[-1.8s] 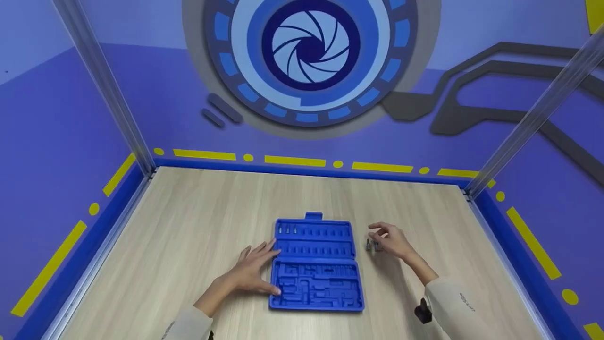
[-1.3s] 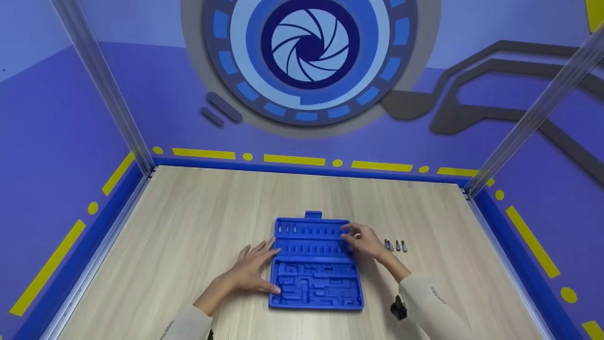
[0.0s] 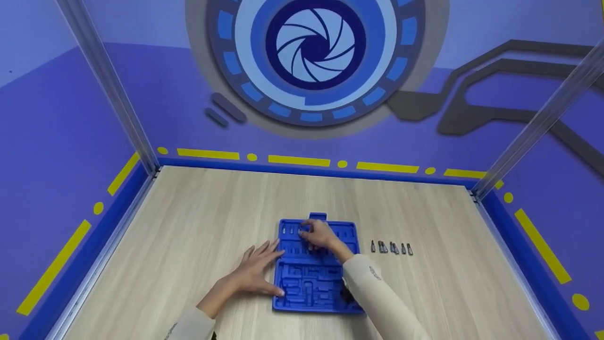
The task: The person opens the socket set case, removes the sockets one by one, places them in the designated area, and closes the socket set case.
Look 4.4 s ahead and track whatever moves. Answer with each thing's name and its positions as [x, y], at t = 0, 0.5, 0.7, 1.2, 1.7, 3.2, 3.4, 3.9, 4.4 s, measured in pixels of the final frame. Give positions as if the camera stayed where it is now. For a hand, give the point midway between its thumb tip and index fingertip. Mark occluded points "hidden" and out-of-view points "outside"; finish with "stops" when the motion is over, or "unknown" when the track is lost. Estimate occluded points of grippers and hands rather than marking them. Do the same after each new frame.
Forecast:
small metal bit socket: [299, 231] [300, 231] [299, 230] [299, 230] [299, 231] [371, 241] [382, 242] [409, 245] [420, 251]
right hand: [304, 232] [303, 232] [302, 233] [301, 233] [303, 229] [373, 235] [384, 237] [412, 240] [421, 251]

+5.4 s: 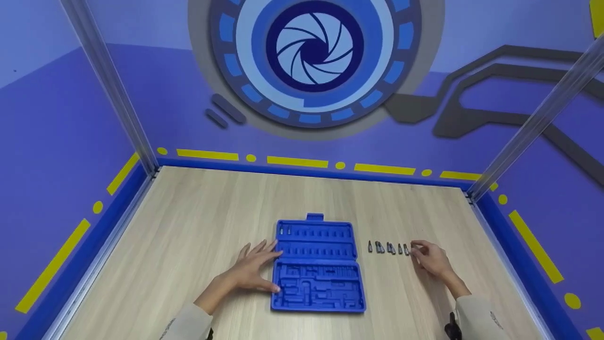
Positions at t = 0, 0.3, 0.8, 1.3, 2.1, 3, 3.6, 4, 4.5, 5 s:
small metal bit socket: [289, 231] [289, 231] [289, 231] [289, 231] [289, 231] [289, 231] [289, 230] [290, 229] [300, 231] [315, 238]
right hand: [415, 250] [411, 244] [380, 239] [349, 240] [303, 234] [293, 233] [291, 232] [293, 231] [304, 228] [320, 236]

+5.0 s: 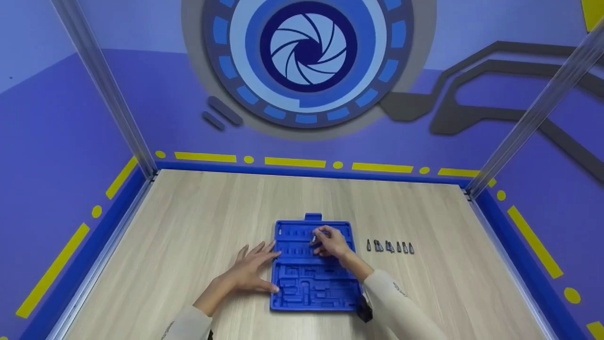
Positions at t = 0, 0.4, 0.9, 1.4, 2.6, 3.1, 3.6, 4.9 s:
small metal bit socket: [313, 238] [328, 239] [342, 243] [361, 244] [410, 247] stops
right hand: [318, 236] [331, 237] [345, 242] [364, 244] [417, 245] [423, 245] [422, 241] [416, 249]

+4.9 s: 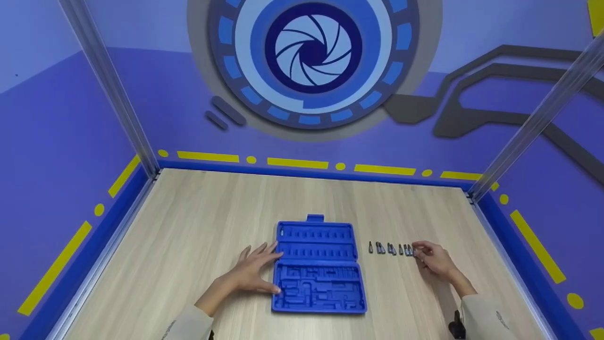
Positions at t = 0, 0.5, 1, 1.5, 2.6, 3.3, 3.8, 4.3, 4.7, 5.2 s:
small metal bit socket: [282, 232] [282, 232] [282, 232] [282, 232] [282, 232] [282, 232] [283, 231] [283, 230] [282, 235] [302, 234]
right hand: [418, 252] [405, 238] [360, 235] [319, 236] [286, 234] [286, 234] [285, 233] [285, 235] [285, 236] [303, 232]

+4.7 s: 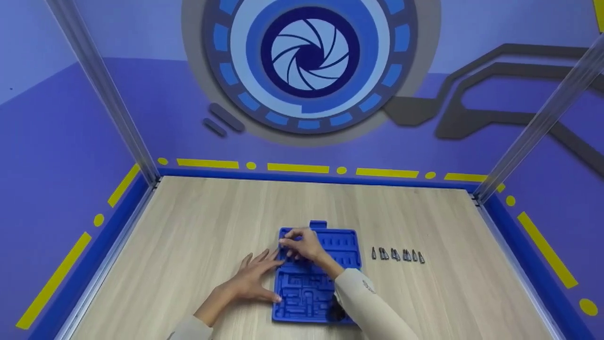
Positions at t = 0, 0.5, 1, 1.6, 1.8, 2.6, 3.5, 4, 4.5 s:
small metal bit socket: [282, 243] [302, 241] [326, 244] [349, 250] [362, 249] [410, 248] [430, 258] stops
right hand: [285, 244] [304, 239] [328, 241] [350, 252] [363, 250] [413, 248] [431, 262] stops

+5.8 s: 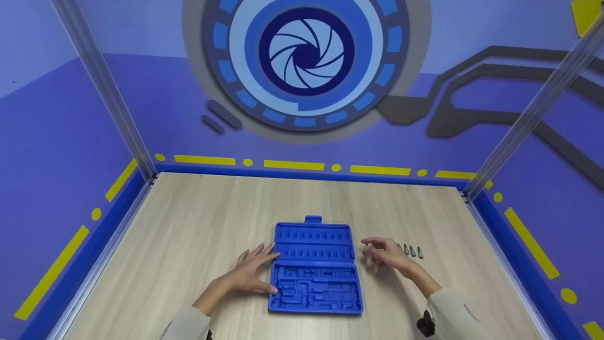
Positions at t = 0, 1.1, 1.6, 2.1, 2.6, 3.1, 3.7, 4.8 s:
blue plastic socket case: [314, 266] [314, 265] [309, 257] [309, 251] [312, 255] [313, 262] stops
left hand: [281, 274] [279, 249] [273, 238] [275, 225] [280, 234] [282, 253] [284, 266] [284, 266]
right hand: [367, 248] [358, 251] [352, 234] [356, 226] [355, 238] [354, 254] [344, 266] [321, 268]

